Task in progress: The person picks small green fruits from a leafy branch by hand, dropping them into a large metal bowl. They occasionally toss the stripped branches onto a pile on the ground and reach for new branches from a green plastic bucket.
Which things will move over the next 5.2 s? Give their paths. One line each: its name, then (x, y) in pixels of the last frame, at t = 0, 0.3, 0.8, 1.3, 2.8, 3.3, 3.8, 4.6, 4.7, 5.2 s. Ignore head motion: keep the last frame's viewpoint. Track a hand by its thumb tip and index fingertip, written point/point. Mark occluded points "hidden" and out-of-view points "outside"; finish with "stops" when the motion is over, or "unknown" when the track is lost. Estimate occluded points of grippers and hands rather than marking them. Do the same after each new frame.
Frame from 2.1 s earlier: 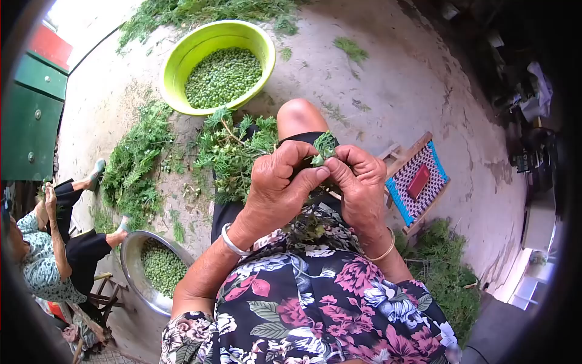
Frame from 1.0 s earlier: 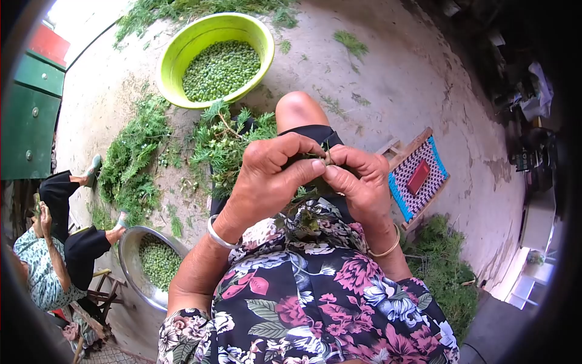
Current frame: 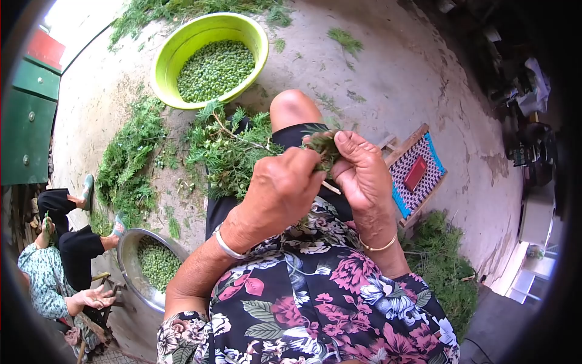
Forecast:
small leafy cypress sprig: (320, 164) (304, 181) (307, 181) (308, 186) (303, 197) (315, 191) (314, 190) (317, 164) (308, 165) (304, 165)
left hand: (324, 179)/(320, 163) (290, 147)/(296, 142) (307, 162)/(307, 157) (284, 160)/(283, 163) (301, 169)/(293, 162) (246, 147)/(258, 151) (161, 8)/(123, 15) (299, 179)/(292, 172) (289, 164)/(288, 162) (261, 149)/(279, 152)
right hand: (339, 132)/(327, 131) (303, 185)/(308, 154) (311, 167)/(307, 162) (310, 172)/(305, 167) (298, 186)/(293, 180) (313, 162)/(309, 165) (312, 160)/(308, 162) (308, 154)/(304, 148) (310, 162)/(305, 147) (303, 164)/(304, 153)

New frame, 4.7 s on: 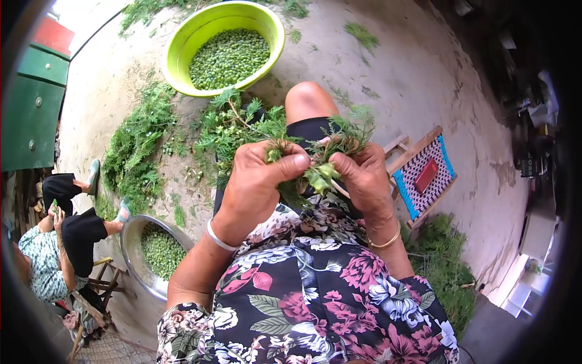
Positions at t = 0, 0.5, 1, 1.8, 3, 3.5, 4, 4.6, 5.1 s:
small leafy cypress sprig: (326, 162) (321, 161) (322, 159) (326, 165) (320, 149) (322, 148) (330, 146) (340, 141) (333, 146)
left hand: (307, 159)/(305, 157) (279, 142)/(296, 146) (292, 166)/(291, 151) (289, 160)/(288, 156) (304, 165)/(304, 166) (285, 172)/(286, 171) (302, 165)/(307, 161) (297, 205)/(301, 200) (314, 205)/(320, 194)
right hand: (328, 159)/(324, 143) (319, 160)/(322, 149) (320, 156)/(320, 144) (321, 165)/(325, 155) (323, 148)/(324, 146) (322, 147)/(322, 144) (332, 141)/(331, 137) (335, 140)/(336, 139) (328, 142)/(331, 139)

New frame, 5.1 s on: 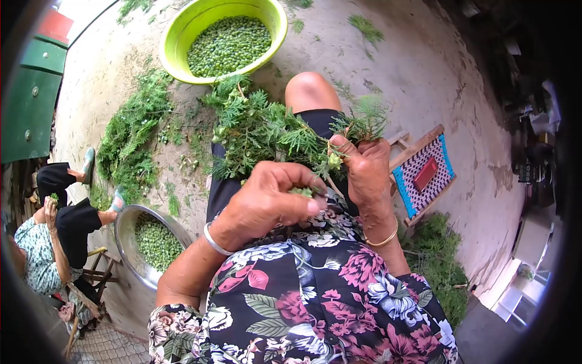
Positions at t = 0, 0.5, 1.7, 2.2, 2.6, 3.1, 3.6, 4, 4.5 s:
small leafy cypress sprig: (336, 141) (330, 142) (344, 137) (348, 131) (390, 159) stops
large cypress branch with green fruits: (247, 127) (247, 127) (247, 127) (261, 132) (261, 133) (247, 135) (278, 135) (306, 128) (312, 134)
left hand: (315, 204)/(321, 191) (329, 165)/(329, 174) (270, 92)/(277, 89) (253, 85)/(237, 73) (251, 102)/(248, 97) (251, 140)/(255, 135) (303, 100)/(299, 103) (287, 141)/(279, 130) (304, 136)/(297, 118)
right hand: (331, 137)/(335, 134) (326, 142)/(328, 135) (358, 141)/(361, 154) (355, 136)/(354, 133) (315, 159)/(311, 144) (293, 118)/(290, 105) (298, 133)/(299, 117) (319, 155)/(321, 148) (323, 160)/(327, 148)

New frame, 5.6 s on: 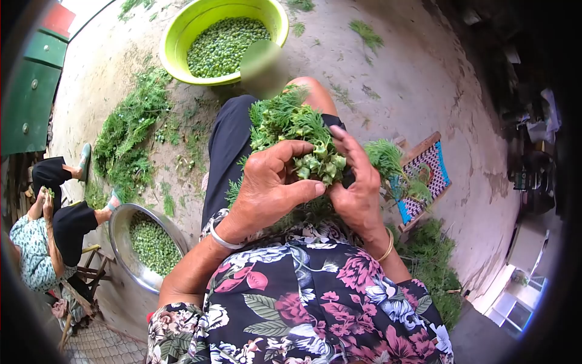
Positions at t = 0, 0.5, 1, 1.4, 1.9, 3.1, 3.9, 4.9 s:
large cypress branch with green fruits: (296, 146) (295, 144) (300, 153) (294, 158) (298, 150) (298, 153) (299, 148) (289, 145)
left hand: (318, 186)/(311, 153) (295, 168)/(309, 150) (294, 158)/(294, 152) (242, 125)/(246, 130) (304, 159)/(300, 148) (310, 153)/(303, 155) (292, 155)/(303, 158) (321, 169)/(306, 142)
right hand: (336, 170)/(344, 130) (316, 176)/(314, 159) (318, 174)/(312, 166) (323, 174)/(321, 163) (323, 171)/(319, 162) (322, 173)/(316, 165) (323, 170)/(315, 162) (314, 168)/(319, 166)

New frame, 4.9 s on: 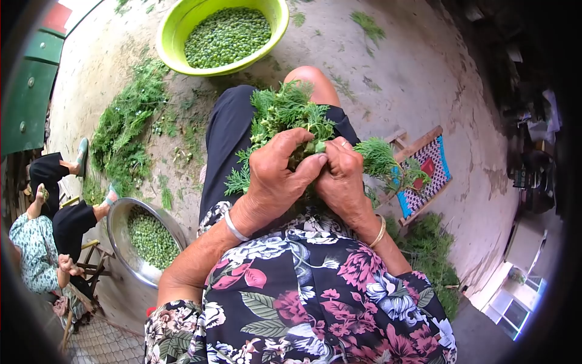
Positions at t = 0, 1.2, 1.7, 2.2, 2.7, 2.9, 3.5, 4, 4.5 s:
large cypress branch with green fruits: (289, 136) (292, 148) (290, 149) (296, 146) (289, 140) (290, 139) (292, 135) (288, 138) (293, 140)
left hand: (323, 162)/(308, 134) (242, 120)/(249, 113) outside (299, 148)/(292, 142) (315, 183)/(305, 158) (312, 176)/(309, 165) (309, 169)/(321, 159) (306, 187)/(316, 172) (286, 185)/(293, 168)
right hand: (315, 161)/(321, 159) (316, 165)/(320, 162) (317, 165)/(319, 161) (313, 163)/(317, 161) (318, 164)/(318, 161) (319, 164)/(320, 162) (319, 172)/(313, 164) (315, 167)/(316, 164) (322, 160)/(325, 144)

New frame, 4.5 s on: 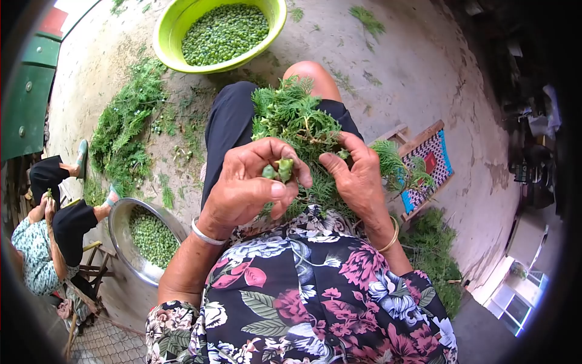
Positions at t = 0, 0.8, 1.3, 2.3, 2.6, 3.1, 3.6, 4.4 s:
large cypress branch with green fruits: (293, 136) (293, 133) (287, 133) (288, 134) (288, 135) (293, 141) (291, 139) (284, 148)
left hand: (287, 183)/(294, 166) (312, 171)/(321, 152) (300, 167)/(309, 157) (300, 164)/(309, 157) (306, 168)/(300, 157) (279, 161)/(290, 160) (309, 171)/(301, 166) (158, 29)/(178, 24)
right hand: (323, 156)/(326, 140) (340, 166)/(339, 147) (322, 164)/(308, 145) (322, 168)/(312, 156) (317, 171)/(311, 159) (317, 169)/(313, 158) (319, 168)/(314, 155) (308, 186)/(320, 160)

